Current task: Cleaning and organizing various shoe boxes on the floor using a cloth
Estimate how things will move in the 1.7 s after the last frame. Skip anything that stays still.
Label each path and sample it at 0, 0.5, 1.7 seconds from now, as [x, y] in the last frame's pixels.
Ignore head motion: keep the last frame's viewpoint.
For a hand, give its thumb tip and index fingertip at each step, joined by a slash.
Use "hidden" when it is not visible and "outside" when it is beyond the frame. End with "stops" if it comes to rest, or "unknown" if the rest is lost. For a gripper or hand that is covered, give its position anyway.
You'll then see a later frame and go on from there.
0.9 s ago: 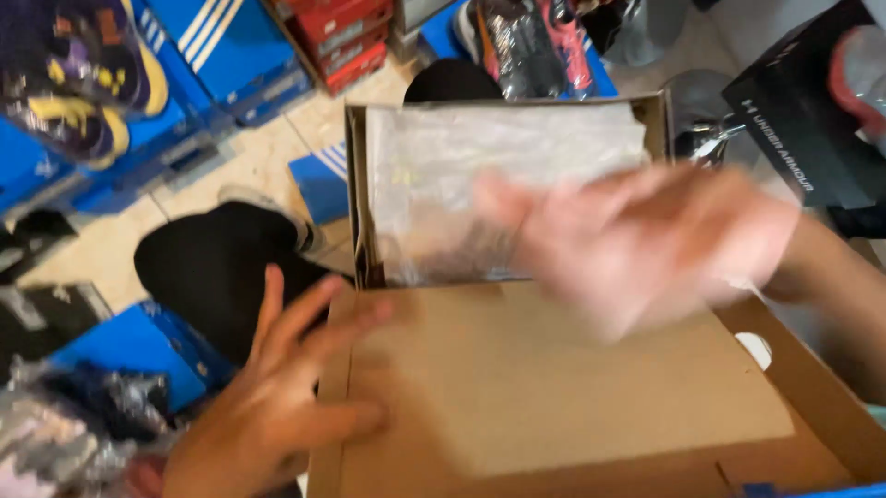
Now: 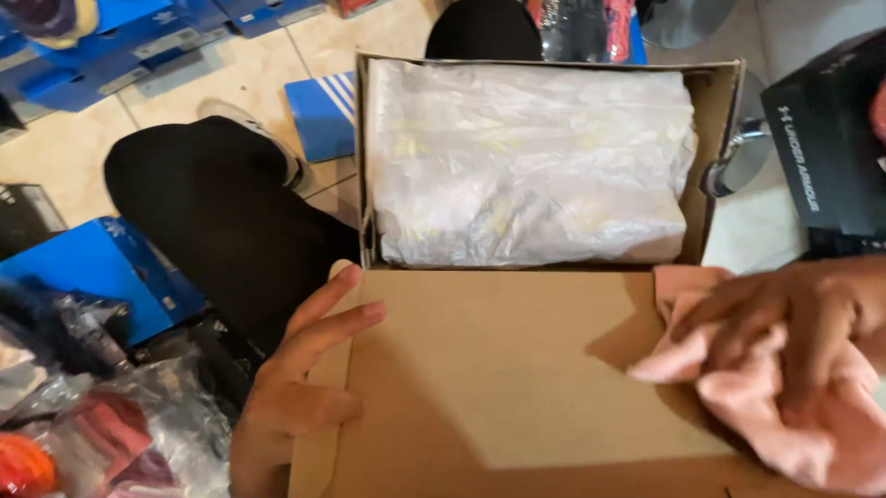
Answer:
blue Adidas shoe box: [529, 270] [510, 276] [502, 158]
pink cloth: [775, 387] [812, 420] hidden
left hand: [374, 417]/[374, 387] [319, 429]/[350, 342] [320, 149]/[316, 103]
right hand: [835, 413]/[800, 427] [876, 478]/[864, 448] [715, 144]/[655, 133]

